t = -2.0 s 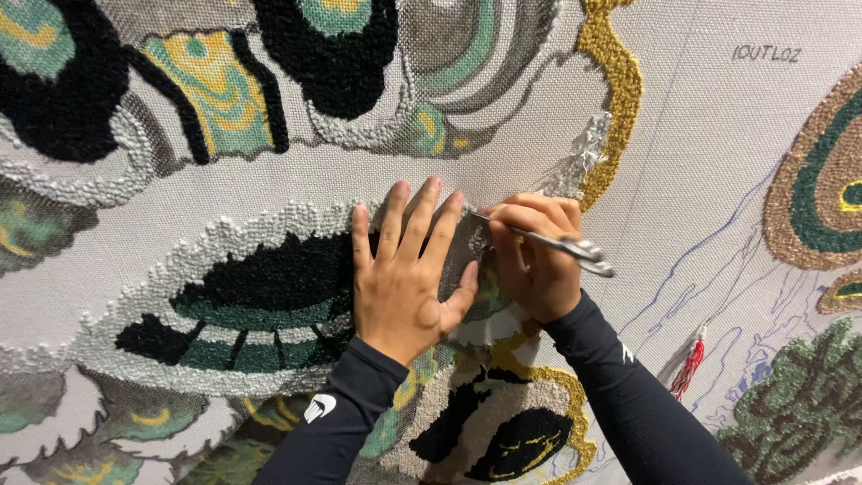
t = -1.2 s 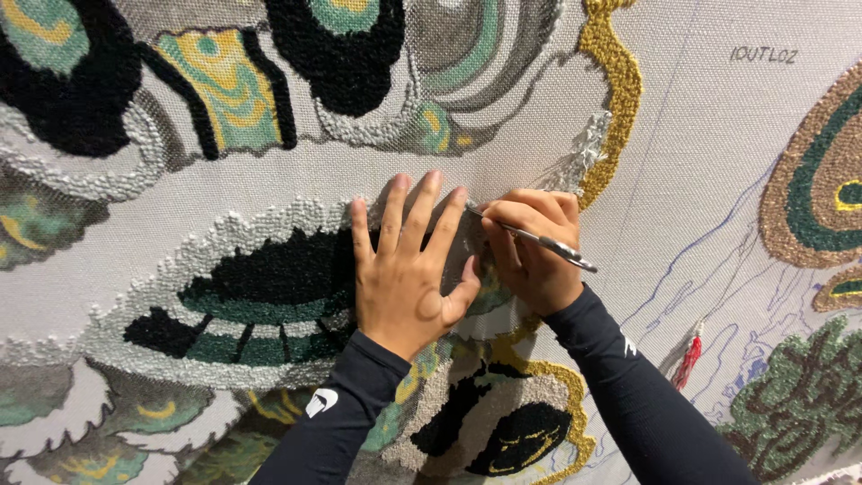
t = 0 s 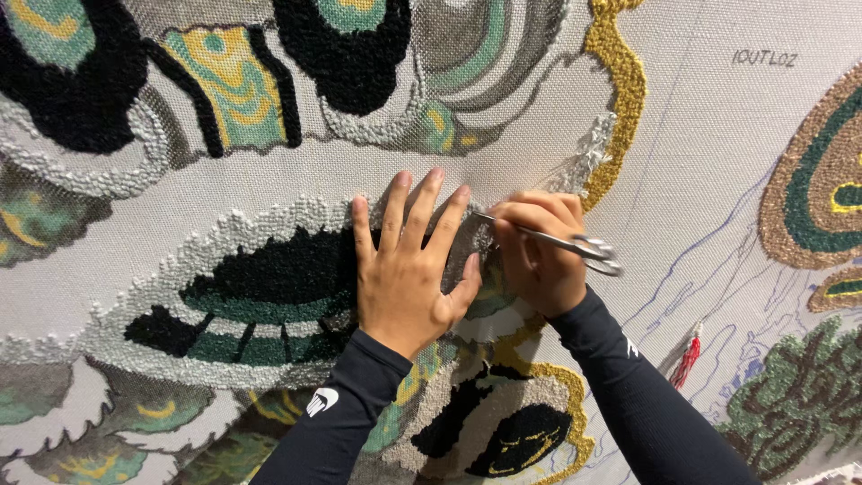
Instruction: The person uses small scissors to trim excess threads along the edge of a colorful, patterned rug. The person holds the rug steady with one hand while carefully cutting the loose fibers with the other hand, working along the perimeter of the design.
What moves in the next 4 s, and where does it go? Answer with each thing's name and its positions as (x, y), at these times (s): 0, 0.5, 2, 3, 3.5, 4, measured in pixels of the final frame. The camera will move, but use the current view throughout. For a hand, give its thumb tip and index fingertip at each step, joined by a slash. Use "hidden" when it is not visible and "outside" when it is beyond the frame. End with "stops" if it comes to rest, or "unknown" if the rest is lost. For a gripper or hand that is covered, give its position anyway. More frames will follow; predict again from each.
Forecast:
left hand: (474, 256)/(464, 191) (473, 260)/(463, 192) (475, 263)/(466, 195) (478, 273)/(474, 213) stops
right hand: (497, 220)/(496, 212) (490, 214)/(493, 209) (516, 216)/(518, 210) (510, 214)/(513, 207) (504, 212)/(506, 205) (513, 217)/(515, 212)

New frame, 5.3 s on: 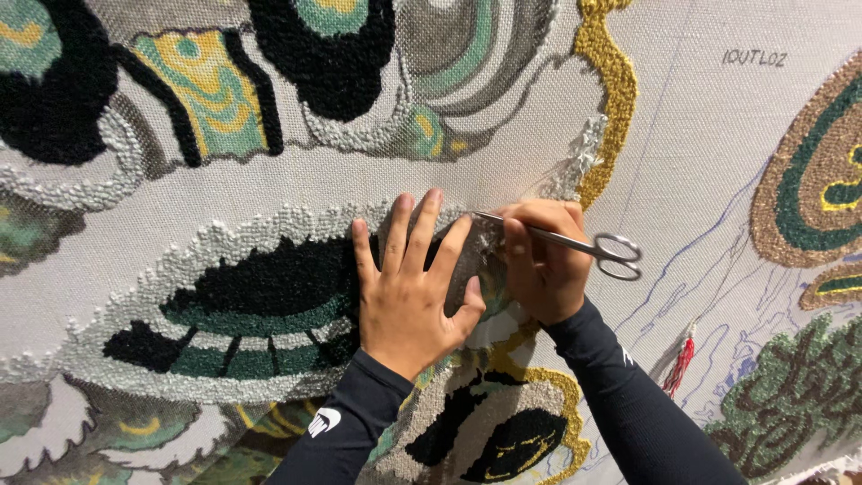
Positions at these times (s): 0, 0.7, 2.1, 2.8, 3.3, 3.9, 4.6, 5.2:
small metal scissors: (564, 240) (568, 249) (554, 243) (552, 247) (562, 249) (567, 247) (556, 245) (562, 261)
left hand: (470, 281)/(464, 217) (471, 283)/(465, 218) (475, 290)/(471, 224) (473, 291)/(467, 224) (474, 290)/(476, 229) (474, 290)/(473, 223) (476, 292)/(476, 225) (474, 295)/(472, 236)
right hand: (509, 223)/(510, 213) (511, 230)/(511, 220) (499, 224)/(501, 218) (498, 228)/(499, 222) (506, 228)/(511, 223) (513, 225)/(512, 222) (506, 220)/(508, 217) (506, 235)/(508, 232)

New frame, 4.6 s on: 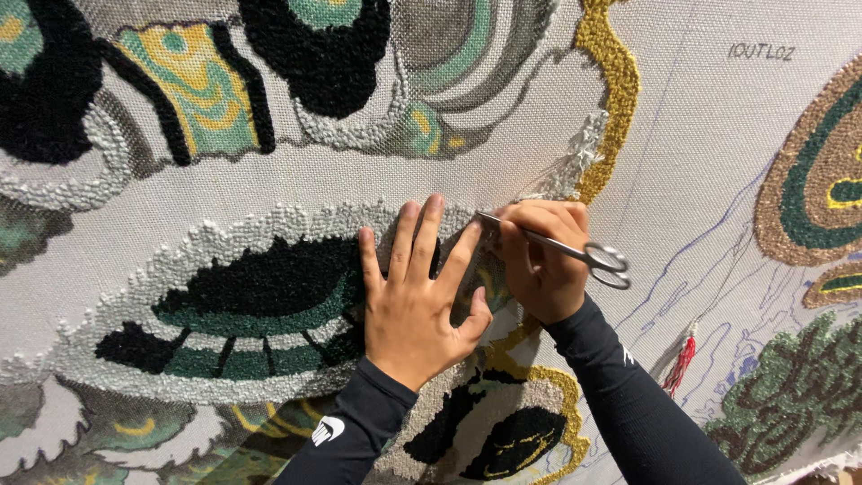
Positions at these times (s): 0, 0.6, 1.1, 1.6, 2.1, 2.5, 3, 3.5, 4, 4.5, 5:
small metal scissors: (558, 245) (564, 262) (544, 254) (541, 249) (548, 250) (609, 247) (587, 279) (590, 299) (605, 276) (566, 272) (561, 272)
left hand: (476, 292)/(477, 225) (475, 295)/(472, 236) (469, 299)/(461, 225) (470, 301)/(466, 228) (470, 308)/(465, 231) (476, 310)/(467, 238) (505, 324)/(492, 254) (505, 315)/(499, 252) (503, 313)/(484, 253) (502, 318)/(488, 247) (512, 308)/(487, 246)
right hand: (507, 220)/(509, 216) (507, 234)/(509, 232) (488, 227)/(492, 225) (489, 226)/(493, 220) (496, 226)/(496, 224) (548, 234)/(543, 226) (551, 272)/(557, 257) (556, 296)/(559, 280) (563, 271)/(569, 256) (522, 261)/(524, 245) (512, 256)/(512, 244)

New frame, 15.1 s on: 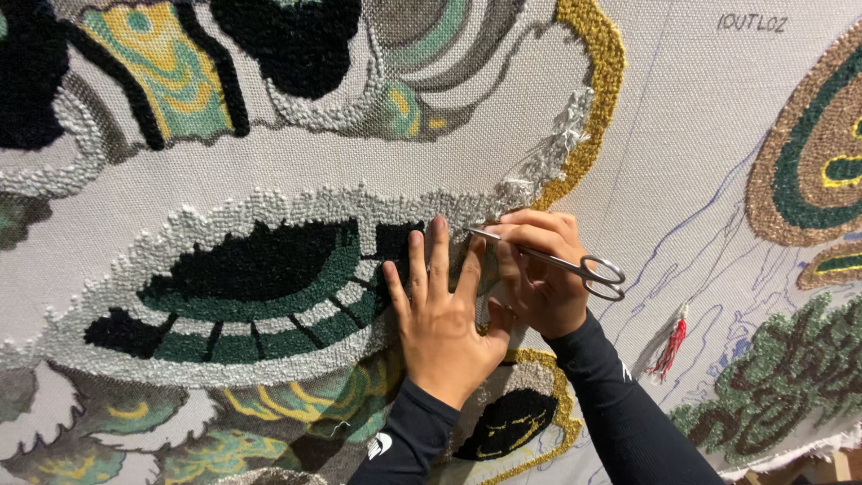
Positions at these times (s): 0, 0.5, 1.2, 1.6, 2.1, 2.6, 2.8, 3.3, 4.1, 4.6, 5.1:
small metal scissors: (552, 259) (539, 254) (533, 253) (533, 254) (545, 259) (547, 256) (530, 255) (541, 255) (560, 261) (556, 258) (542, 261)
left hand: (497, 313)/(476, 238) (497, 313)/(475, 238) (499, 316)/(473, 231) (496, 318)/(467, 232) (496, 314)/(468, 233) (499, 314)/(469, 233) (498, 324)/(467, 238) (496, 324)/(466, 239) (479, 315)/(467, 243) (485, 319)/(469, 242) (491, 324)/(463, 239)
right hand: (500, 242)/(505, 231) (492, 243)/(489, 229) (487, 237)/(488, 225) (488, 240)/(488, 228) (496, 244)/(500, 234) (498, 241)/(502, 233) (483, 239)/(487, 231) (491, 240)/(496, 232) (505, 249)/(512, 240) (504, 246)/(508, 237) (490, 246)/(496, 238)

